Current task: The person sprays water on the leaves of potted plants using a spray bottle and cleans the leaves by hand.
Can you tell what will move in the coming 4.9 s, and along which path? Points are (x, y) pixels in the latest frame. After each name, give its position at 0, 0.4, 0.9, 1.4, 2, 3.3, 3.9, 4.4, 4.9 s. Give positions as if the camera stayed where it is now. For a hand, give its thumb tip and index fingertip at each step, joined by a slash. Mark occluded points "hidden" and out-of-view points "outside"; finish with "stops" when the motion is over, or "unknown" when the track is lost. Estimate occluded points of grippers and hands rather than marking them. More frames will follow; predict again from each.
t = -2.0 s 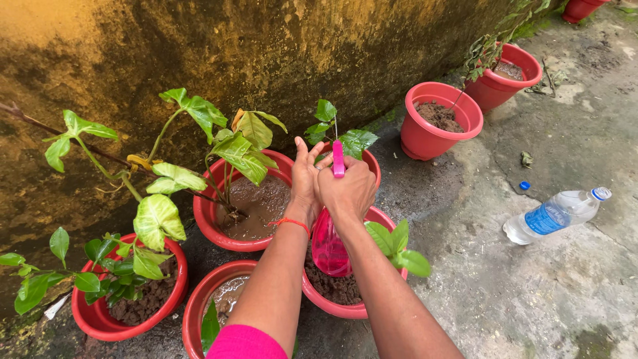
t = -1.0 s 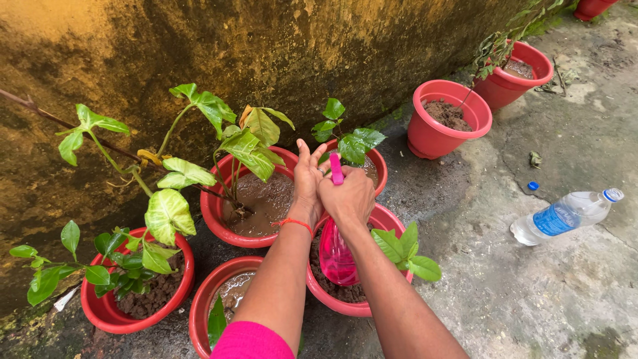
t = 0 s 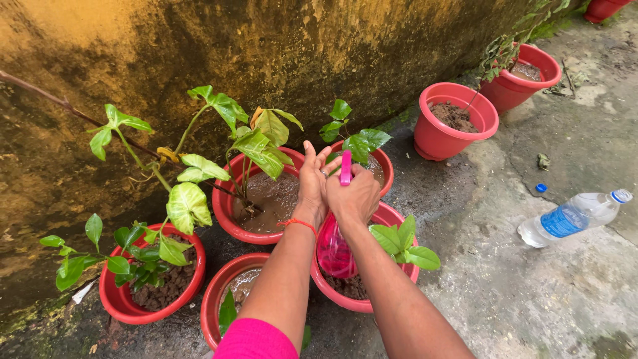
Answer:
pink spray bottle: (334, 237) (332, 240) (320, 258) (306, 281) (298, 278) (312, 298) (319, 304) (296, 304) (295, 299)
left hand: (304, 144)/(330, 149) (306, 157)/(322, 163) (281, 174)/(296, 185) (242, 198)/(246, 199) (274, 149)/(266, 146) (255, 189)/(251, 189) (245, 194)/(243, 192) (242, 204)/(241, 202) (227, 209)/(218, 217)
right hand: (339, 175)/(342, 174) (337, 179)/(341, 179) (323, 188)/(328, 186) (305, 205)/(303, 205) (294, 212)/(295, 210) (283, 235)/(281, 231) (291, 246)/(286, 245) (263, 239)/(264, 226) (272, 230)/(273, 225)

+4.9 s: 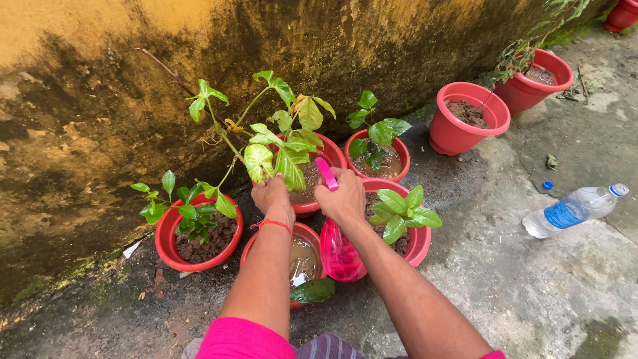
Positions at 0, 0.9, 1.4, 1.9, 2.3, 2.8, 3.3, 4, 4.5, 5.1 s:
pink spray bottle: (337, 237) (340, 240) (342, 241) (348, 247) (348, 245) (342, 237) (336, 223) (327, 229) (338, 259) (332, 256)
left hand: (277, 173)/(268, 179) (267, 184)/(270, 188) (279, 175)/(281, 175) (282, 173)/(280, 173) (280, 171)/(282, 174) (289, 169)/(282, 174) (290, 163)/(277, 161) (246, 151)/(260, 168) (262, 157)/(267, 155) (272, 157)/(279, 151)
right hand: (322, 182)/(322, 181) (322, 188)/(320, 193) (321, 191)/(320, 194) (322, 199)/(322, 207) (328, 198)/(325, 203) (329, 183)/(330, 182) (329, 168)/(330, 175) (313, 171)/(309, 172) (301, 197)/(302, 201) (299, 196)/(300, 198)

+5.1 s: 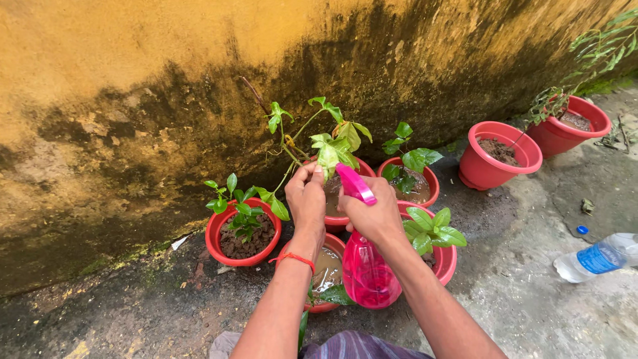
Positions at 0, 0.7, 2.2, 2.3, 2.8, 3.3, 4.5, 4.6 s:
pink spray bottle: (367, 254) (369, 258) (368, 248) (365, 249) (363, 252) (359, 246) (362, 241) (360, 241)
left hand: (319, 169)/(325, 164) (320, 169)/(325, 163) (323, 157)/(320, 159) (321, 158)/(320, 158) (317, 164)/(318, 163) (319, 161)/(318, 164) (325, 135)/(327, 133) (325, 140)/(327, 138)
right hand: (343, 200)/(343, 203) (343, 206)/(342, 209) (352, 195)/(346, 198) (347, 197)/(344, 201) (343, 198)/(341, 201) (345, 192)/(341, 196) (352, 180)/(351, 189) (351, 188)/(347, 194)

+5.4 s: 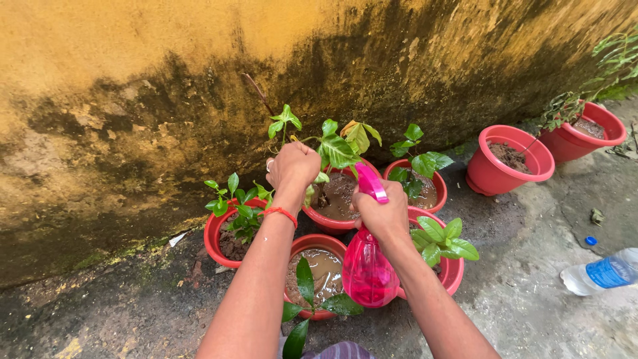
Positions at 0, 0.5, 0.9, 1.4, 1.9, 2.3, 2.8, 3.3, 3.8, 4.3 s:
pink spray bottle: (367, 253) (360, 245) (361, 251) (367, 255) (348, 251) (341, 251) (342, 250) (345, 249) (346, 256) (351, 271)
left hand: (310, 158)/(314, 159) (313, 167)/(317, 168) (313, 169)/(317, 169) (317, 158)/(306, 159) (274, 112)/(280, 118) (292, 134)/(294, 137) (297, 152)/(299, 157) (298, 153)/(300, 157) (266, 153)/(271, 150) (280, 207)/(280, 193)
right hand: (359, 195)/(353, 198) (351, 188)/(347, 193) (351, 192)/(345, 198) (356, 196)/(353, 201) (334, 193)/(331, 196) (321, 195)/(320, 199) (324, 192)/(322, 195) (328, 193)/(326, 197) (326, 203)/(322, 204) (316, 220)/(317, 224)

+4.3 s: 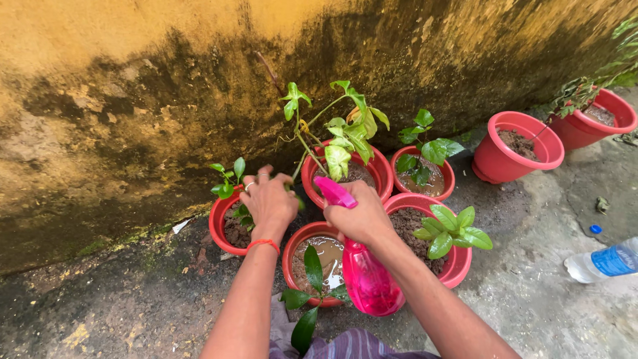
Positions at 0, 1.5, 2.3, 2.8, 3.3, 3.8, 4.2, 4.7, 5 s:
pink spray bottle: (366, 263) (391, 269) (384, 262) (372, 267) (388, 255) (390, 251) (392, 251) (391, 258) (390, 260)
left hand: (290, 197)/(290, 183) (301, 171)/(301, 173) (297, 178)/(300, 177) (306, 172)/(304, 178) (313, 171)/(313, 176) (313, 166)/(307, 169) (328, 143)/(324, 169) (334, 145)/(340, 154) (330, 145)/(338, 157)
right hand: (330, 210)/(330, 214) (351, 223)/(354, 228) (351, 210)/(347, 216) (335, 217)/(335, 225) (359, 207)/(357, 206) (368, 202)/(365, 200) (369, 202)/(366, 200) (359, 209)/(360, 208) (360, 206)/(359, 209)

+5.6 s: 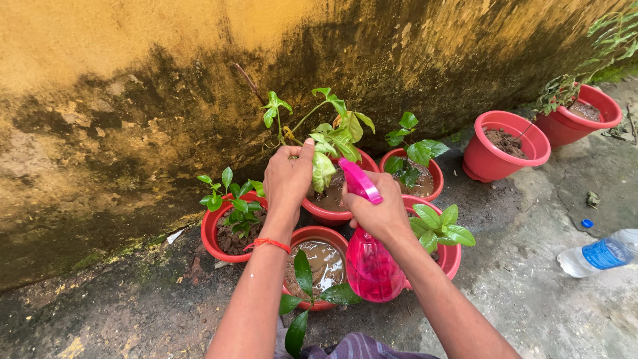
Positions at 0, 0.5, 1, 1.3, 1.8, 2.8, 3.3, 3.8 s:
pink spray bottle: (372, 248) (369, 245) (369, 249) (371, 247) (365, 245) (373, 240) (363, 242) (358, 239)
left hand: (310, 141)/(305, 156) (317, 147)/(315, 150) (301, 156)/(305, 161) (304, 156)/(307, 163) (316, 151)/(301, 158) (321, 130)/(324, 133) (313, 147)/(311, 150) (312, 140)/(307, 146)
right hand: (345, 197)/(346, 200) (346, 191)/(345, 192) (343, 196)/(341, 201) (346, 194)/(345, 198) (342, 191)/(339, 195) (360, 179)/(356, 183) (346, 184)/(343, 187) (342, 184)/(341, 188)

